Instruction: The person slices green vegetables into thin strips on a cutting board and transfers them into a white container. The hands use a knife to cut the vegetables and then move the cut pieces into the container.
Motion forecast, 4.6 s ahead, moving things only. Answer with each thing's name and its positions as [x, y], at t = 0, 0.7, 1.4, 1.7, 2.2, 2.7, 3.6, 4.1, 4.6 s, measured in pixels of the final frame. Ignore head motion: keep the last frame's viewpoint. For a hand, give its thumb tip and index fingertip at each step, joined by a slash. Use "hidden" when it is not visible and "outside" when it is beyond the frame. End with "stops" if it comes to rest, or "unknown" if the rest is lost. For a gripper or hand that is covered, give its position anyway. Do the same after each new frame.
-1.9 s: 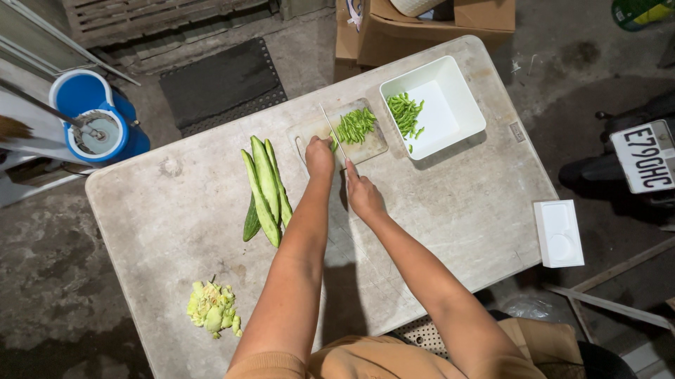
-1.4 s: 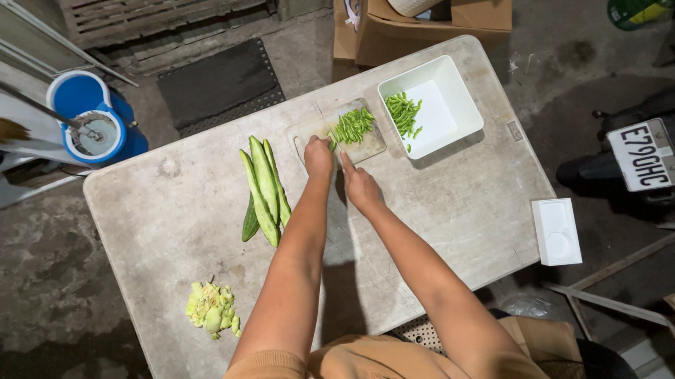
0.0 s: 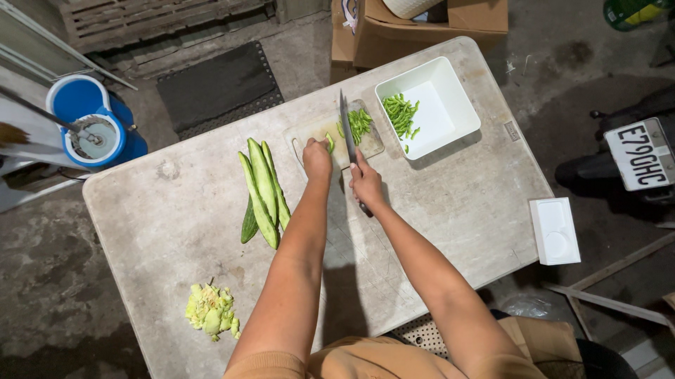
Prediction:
kitchen knife with dark handle: [351, 151] [340, 149] [340, 153] stops
right hand: [352, 168]/[357, 150] [345, 176]/[348, 156] [345, 180]/[343, 159] stops

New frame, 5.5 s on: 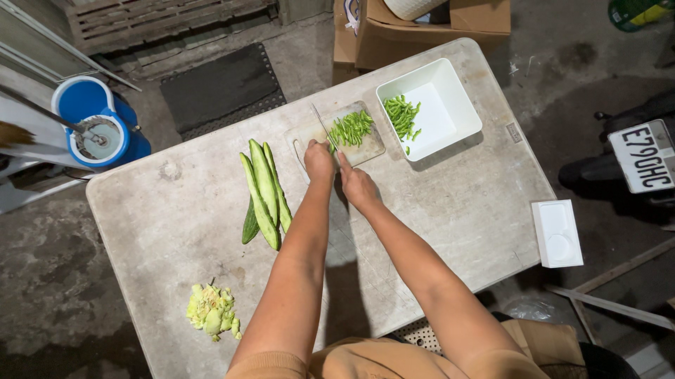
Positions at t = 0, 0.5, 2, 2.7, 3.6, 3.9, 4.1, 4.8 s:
left hand: [328, 141]/[328, 147] [327, 139]/[327, 147] [328, 139]/[328, 147] [327, 138]/[327, 147] [335, 149]/[326, 138] [326, 133]/[320, 124] [320, 118]/[315, 114] [330, 122]/[335, 118]
right hand: [342, 172]/[340, 151] [344, 180]/[343, 160] [345, 181]/[341, 160] [343, 173]/[338, 153] [354, 172]/[351, 151] [353, 172]/[361, 148] [347, 166]/[355, 145] [347, 165]/[343, 151]

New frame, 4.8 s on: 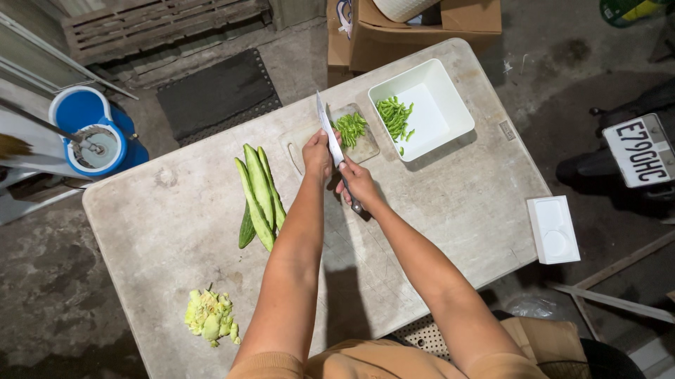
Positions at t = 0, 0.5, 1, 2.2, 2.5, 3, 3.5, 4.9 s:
left hand: [324, 123]/[329, 119] [323, 129]/[321, 124] [324, 122]/[326, 118] [320, 150]/[324, 140] [324, 147]/[323, 141] [323, 148]/[323, 136] [325, 145]/[325, 143] [328, 152]/[326, 146]
right hand: [342, 165]/[338, 152] [347, 164]/[349, 150] [341, 164]/[337, 172] [341, 172]/[345, 159] [342, 175]/[344, 157] [344, 175]/[344, 155] [340, 179]/[341, 158] [340, 175]/[338, 155]

